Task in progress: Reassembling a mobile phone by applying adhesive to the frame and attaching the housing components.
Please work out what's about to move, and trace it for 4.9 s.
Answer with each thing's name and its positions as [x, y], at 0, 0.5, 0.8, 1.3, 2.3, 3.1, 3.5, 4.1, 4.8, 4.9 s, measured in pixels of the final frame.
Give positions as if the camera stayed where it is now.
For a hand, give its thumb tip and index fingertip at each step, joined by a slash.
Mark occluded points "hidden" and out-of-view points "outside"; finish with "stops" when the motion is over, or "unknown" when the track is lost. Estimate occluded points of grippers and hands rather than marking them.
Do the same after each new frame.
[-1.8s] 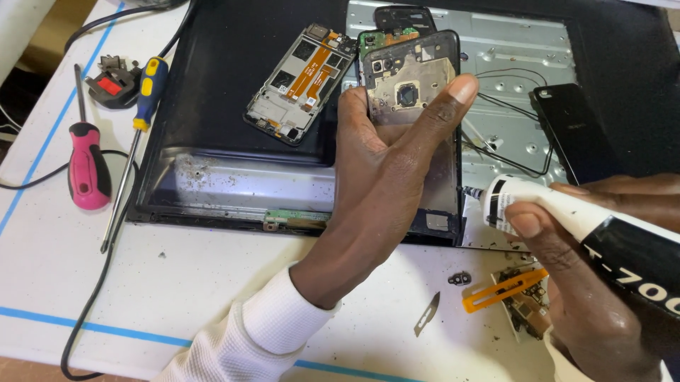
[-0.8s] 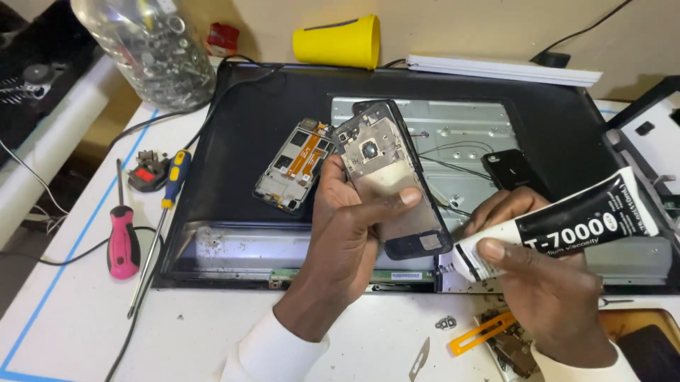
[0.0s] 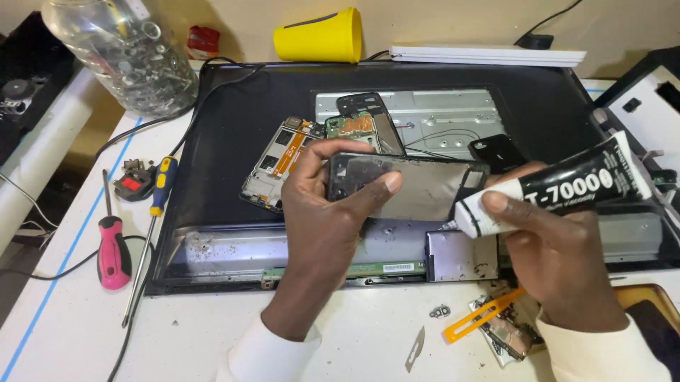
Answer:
dark phone housing frame: [409, 188] [437, 213] [428, 199] [433, 200] [438, 207] [439, 207] [435, 205] [437, 207] [448, 214] [449, 215]
black and white T-7000 glue tube: [555, 191] [631, 177] [617, 190] [593, 215] [586, 223] [577, 225] [569, 226] [574, 226] [597, 216] [599, 217]
left hand: [398, 181]/[365, 160] [434, 223]/[430, 192] [453, 237]/[418, 150] [455, 240]/[410, 141] [461, 248]/[419, 147] [462, 246]/[413, 147] [461, 244]/[412, 149] [462, 246]/[414, 149] [476, 257]/[424, 154] [477, 257]/[425, 155]
right hand: [493, 205]/[501, 197] [654, 141]/[572, 166] [550, 199]/[572, 227] [519, 202]/[545, 197] [508, 195]/[546, 203] [502, 204]/[543, 207] [497, 207]/[532, 209] [505, 211]/[542, 209] [525, 189]/[556, 203] [527, 185]/[558, 199]

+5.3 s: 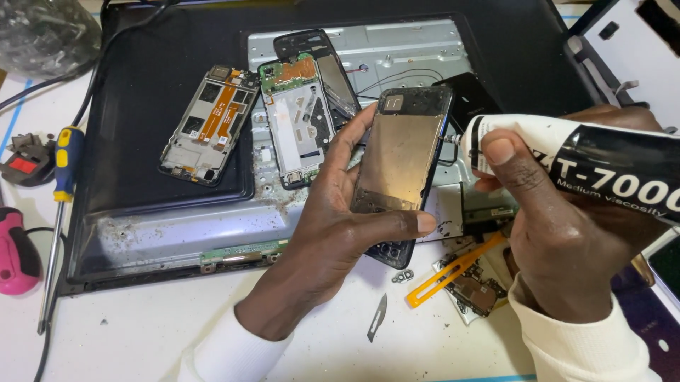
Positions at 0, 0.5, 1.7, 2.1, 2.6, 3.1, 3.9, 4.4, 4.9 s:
dark phone housing frame: [401, 175] [401, 176] [399, 175] [396, 175] [402, 180] [390, 172] [386, 169] [386, 166] [382, 162]
black and white T-7000 glue tube: [580, 161] [583, 153] [565, 169] [557, 172] [571, 160] [551, 180] [548, 165] [550, 171] [554, 171]
left hand: [430, 226]/[375, 105] [429, 229]/[379, 108] [425, 225]/[373, 107] [424, 224]/[371, 107] [432, 230]/[378, 112] [419, 220]/[364, 106] [415, 216]/[358, 104] [415, 218]/[357, 107] [416, 215]/[350, 97]
right hand: [488, 122]/[528, 142] [498, 122]/[524, 150] [476, 134]/[515, 152] [469, 138]/[506, 161] [484, 125]/[513, 149] [458, 158]/[507, 179] [465, 153]/[505, 161] [464, 160]/[508, 168] [471, 154]/[510, 169]

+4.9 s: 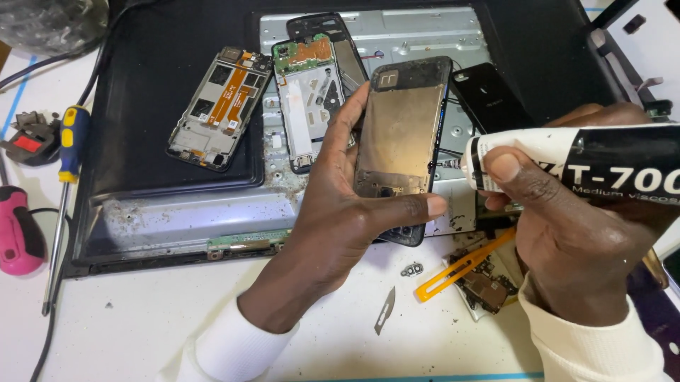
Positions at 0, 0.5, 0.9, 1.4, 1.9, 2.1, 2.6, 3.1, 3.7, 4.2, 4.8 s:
dark phone housing frame: [402, 151] [402, 145] [393, 142] [381, 131] [379, 133] [380, 133] [377, 131] [398, 143] [397, 146] [387, 130] [407, 137]
black and white T-7000 glue tube: [583, 166] [589, 159] [590, 180] [588, 161] [572, 169] [577, 170] [573, 171] [601, 161] [631, 131] [589, 124] [557, 159]
left hand: [439, 206]/[369, 82] [443, 202]/[364, 68] [438, 196]/[354, 71] [431, 188]/[343, 60] [428, 187]/[341, 63] [426, 186]/[339, 63] [427, 183]/[334, 53] [440, 200]/[366, 72] [394, 144]/[383, 107] [390, 149]/[374, 98] [398, 168]/[394, 131]
right hand: [494, 146]/[535, 163] [490, 137]/[529, 151] [477, 135]/[499, 146] [476, 144]/[505, 150] [476, 149]/[501, 154] [484, 147]/[512, 157] [467, 151]/[498, 156] [489, 137]/[494, 116] [565, 98]/[550, 115] [559, 107]/[530, 113] [517, 146]/[511, 143]

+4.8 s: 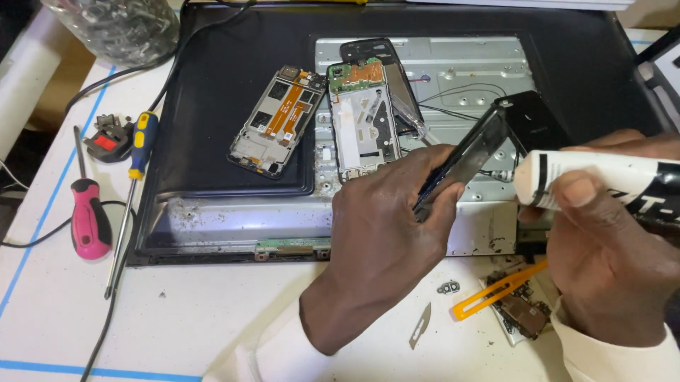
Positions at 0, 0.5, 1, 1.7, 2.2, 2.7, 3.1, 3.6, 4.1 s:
dark phone housing frame: [465, 157] [463, 155] [486, 170] [489, 172] [491, 175] [488, 175] [489, 177] [489, 178] [452, 154]
black and white T-7000 glue tube: [616, 187] [669, 133] [669, 193] [668, 205] [660, 233] [652, 201] [656, 195] [648, 210] [666, 145]
left hand: [455, 185]/[452, 151] [462, 206]/[456, 129] [435, 202]/[487, 155] [433, 208]/[485, 161] [433, 208]/[485, 163] [430, 207]/[484, 165] [433, 207]/[484, 167] [430, 209]/[483, 167] [445, 183]/[442, 138]
right hand: [575, 172]/[566, 169] [651, 155]/[632, 114] [581, 160]/[639, 170] [556, 161]/[610, 183] [522, 181]/[574, 207] [539, 164]/[588, 184] [548, 157]/[606, 177] [526, 175]/[573, 192] [673, 124]/[668, 110]

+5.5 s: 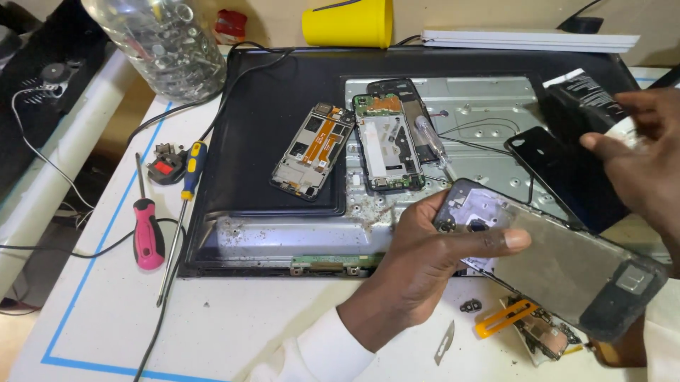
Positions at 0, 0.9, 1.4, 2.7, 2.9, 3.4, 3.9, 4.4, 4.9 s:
dark phone housing frame: [550, 260] [423, 164] [485, 220] [375, 144] [376, 145] [380, 151] [398, 163] stops
black and white T-7000 glue tube: [593, 108] [638, 129] [545, 196] [462, 165] stops
left hand: [519, 241]/[494, 211] [412, 147]/[401, 125] [486, 199]/[489, 179] [357, 112]/[350, 97] [357, 113]/[353, 98] [365, 116]/[362, 104] [384, 130]/[382, 115] [391, 134]/[388, 118] [390, 135]/[391, 117]
right hand: [588, 137]/[623, 98] [620, 154]/[652, 119] [515, 203]/[507, 167] [460, 331]/[441, 328] [449, 336]/[444, 344] [505, 198]/[507, 179] [486, 194]/[486, 182] [492, 199]/[483, 183] [516, 206]/[483, 179]

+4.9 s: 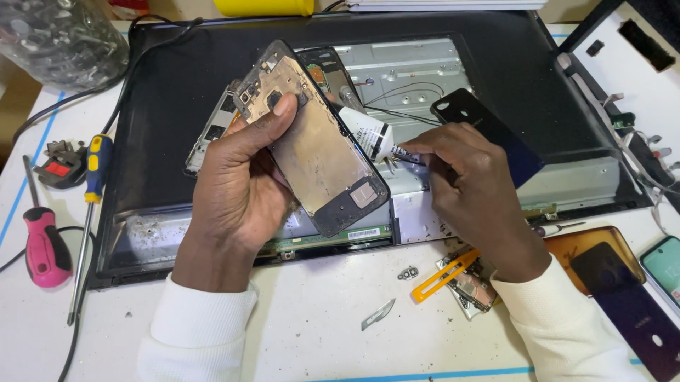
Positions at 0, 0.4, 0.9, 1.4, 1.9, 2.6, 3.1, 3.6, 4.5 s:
dark phone housing frame: [310, 140] [313, 141] [305, 136] [324, 145] [320, 139] [399, 171] [372, 173] [360, 209] [340, 294]
black and white T-7000 glue tube: [365, 133] [365, 133] [365, 133] [365, 133] [365, 133] [561, 88] [545, 84] [623, 125] [593, 105]
small white glue cap: hidden hidden [432, 147] [411, 153] [420, 140] hidden hidden hidden hidden
left hand: [288, 105]/[297, 85] [292, 107]/[297, 89] [281, 102]/[280, 85] [302, 113]/[303, 90] [299, 108]/[298, 87] [372, 141]/[368, 125] [383, 151]/[373, 136] [382, 183]/[364, 130] [339, 343]/[341, 248]
right hand: [440, 169]/[405, 144] [440, 157]/[408, 132] [419, 160]/[436, 125] [409, 164]/[415, 142] [428, 145]/[429, 124] [606, 85]/[565, 52] [542, 113]/[580, 83] [665, 93]/[626, 60] [614, 90]/[581, 92]

